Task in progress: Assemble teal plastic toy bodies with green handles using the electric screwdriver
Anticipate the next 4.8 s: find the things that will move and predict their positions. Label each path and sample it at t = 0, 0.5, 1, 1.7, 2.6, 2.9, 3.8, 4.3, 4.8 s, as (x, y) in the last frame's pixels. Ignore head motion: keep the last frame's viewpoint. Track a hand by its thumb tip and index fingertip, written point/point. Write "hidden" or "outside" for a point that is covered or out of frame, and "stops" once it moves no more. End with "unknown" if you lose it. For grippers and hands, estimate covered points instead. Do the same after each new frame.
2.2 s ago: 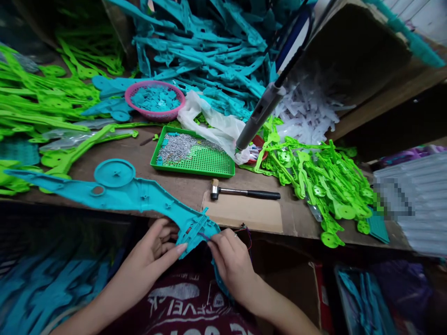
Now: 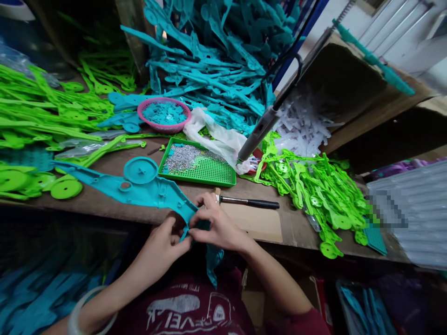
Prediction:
teal toy bow body: (184, 207) (192, 212) (199, 202) (199, 187) (213, 200) (203, 208) (203, 204) (204, 198) (206, 191)
small hammer: (246, 202) (246, 202) (246, 202) (246, 202) (246, 202) (243, 202) (267, 194) stops
thin red wire: hidden hidden hidden hidden hidden hidden (216, 249) (212, 213) (209, 175)
left hand: (190, 234)/(187, 227) (200, 224)/(195, 219) (203, 217)/(195, 200) (216, 218)/(213, 201) (218, 208)/(215, 197) (206, 217)/(201, 203) (199, 216)/(199, 205) (147, 184)/(147, 174) (82, 131)/(86, 132)
right hand: (190, 231)/(192, 230) (206, 194)/(208, 199) (215, 191)/(214, 193) (205, 195)/(203, 197) (234, 174)/(232, 172) (248, 198)/(246, 194) (224, 277)/(226, 257) unknown

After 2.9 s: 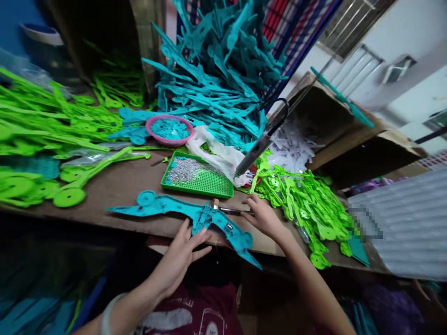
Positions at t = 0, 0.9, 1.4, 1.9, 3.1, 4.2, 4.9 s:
teal toy bow body: (203, 216) (203, 213) (205, 207) (208, 200) (209, 209) stops
small hammer: (239, 211) (260, 205) stops
green plastic handle: hidden hidden hidden (84, 131) (125, 216) (169, 241) (165, 258)
thin red wire: hidden (214, 256) (213, 220) (211, 185) (178, 212) hidden hidden
left hand: (207, 224)/(200, 212) (199, 223)/(199, 214) (154, 193)/(154, 183) (96, 142)/(97, 142) (151, 209)/(148, 218) (178, 259)/(182, 253) (189, 254)/(196, 248)
right hand: (243, 208)/(241, 204) (222, 282)/(223, 263) unknown

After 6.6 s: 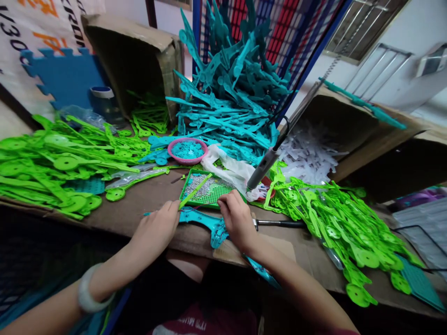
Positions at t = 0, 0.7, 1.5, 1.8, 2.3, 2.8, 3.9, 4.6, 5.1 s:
green plastic handle: (187, 197) (182, 203) (178, 193) (186, 206) (202, 236) (200, 237) (195, 240) (195, 242) (196, 246)
thin red wire: (203, 207) (205, 208) (191, 235) (197, 253) (205, 275) (205, 271) (194, 282) (194, 284) (188, 288)
left hand: (176, 211)/(182, 208) (187, 215)/(188, 211) (194, 204)/(191, 204) (203, 215)/(198, 217) (209, 247)/(212, 230) (211, 238)/(213, 240) (206, 226)/(215, 219) (206, 229)/(214, 220) (211, 228)/(206, 244)
right hand: (220, 200)/(217, 206) (226, 205)/(225, 210) (215, 217)/(209, 207) (213, 218)/(206, 214) (220, 214)/(218, 218) (215, 216)/(215, 221) (217, 211)/(218, 210) (213, 213)/(219, 215) (207, 218)/(205, 217)

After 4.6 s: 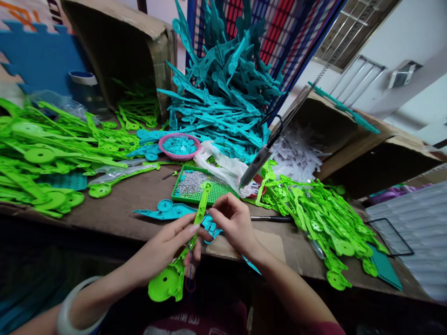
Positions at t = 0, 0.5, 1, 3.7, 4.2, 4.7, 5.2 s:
teal toy bow body: (211, 226) (211, 226) (211, 226) (224, 227) (224, 226) (230, 232) (230, 232)
green plastic handle: (191, 237) (192, 241) (207, 226) (111, 204) (138, 191) (211, 187) (225, 203)
thin red wire: (190, 277) (185, 282) hidden (146, 222) (162, 219) (194, 218) hidden
left hand: (202, 224)/(209, 216) (206, 223)/(201, 239) (211, 230)/(209, 241) (125, 195)/(109, 211) (151, 188)/(143, 192) (223, 182)/(215, 194) (222, 210)/(222, 212)
right hand: (209, 209)/(214, 211) (203, 214)/(201, 212) (217, 222)/(213, 223) (169, 229)/(170, 216) (182, 226)/(176, 228) (241, 201)/(237, 196) (231, 203)/(232, 197)

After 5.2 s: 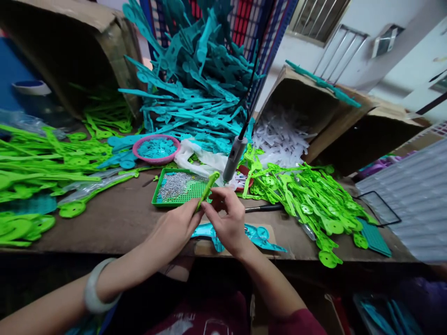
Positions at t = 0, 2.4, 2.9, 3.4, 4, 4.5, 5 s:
teal toy bow body: (215, 234) (215, 234) (207, 223) (205, 227) (201, 219) (211, 219) (218, 218)
green plastic handle: (201, 201) (43, 210) hidden hidden hidden hidden hidden
green plastic handle: hidden hidden hidden hidden (103, 162) (140, 168) (140, 168)
green plastic handle: (98, 191) (98, 191) (98, 191) (98, 191) (98, 191) (101, 176) outside
clear plastic insert: hidden hidden hidden hidden hidden (109, 180) (19, 127)
left hand: (200, 208)/(202, 210) (52, 190)/(48, 196) (71, 163)/(66, 157) unknown

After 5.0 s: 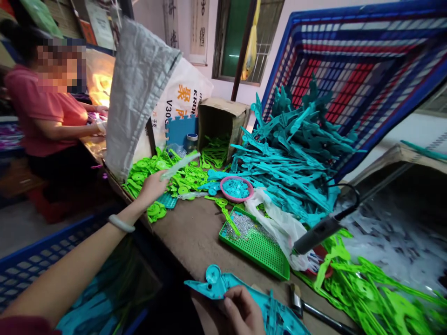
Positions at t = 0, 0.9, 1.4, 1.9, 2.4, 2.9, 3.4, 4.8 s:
teal toy bow body: (271, 310) (268, 316) (272, 319) (271, 326) stops
green plastic handle: (176, 168) (178, 169) (184, 175) (199, 196) (220, 283) (223, 281) (226, 283) (231, 262)
clear plastic insert: (180, 165) (184, 168) (184, 178) (199, 223) stops
left hand: (175, 180)/(172, 176) (178, 176)/(174, 172) (185, 184)/(180, 182) (203, 212)/(199, 214) (217, 313)/(223, 297) (215, 314)/(218, 283) (214, 319)/(218, 288) (212, 281)/(215, 276)
right hand: (227, 297)/(225, 303) (222, 283)/(223, 292) (231, 282)/(233, 290) (235, 293)/(236, 296) (214, 303)/(217, 311) (218, 299)/(218, 309) (219, 303)/(223, 313) (231, 302)/(228, 302)

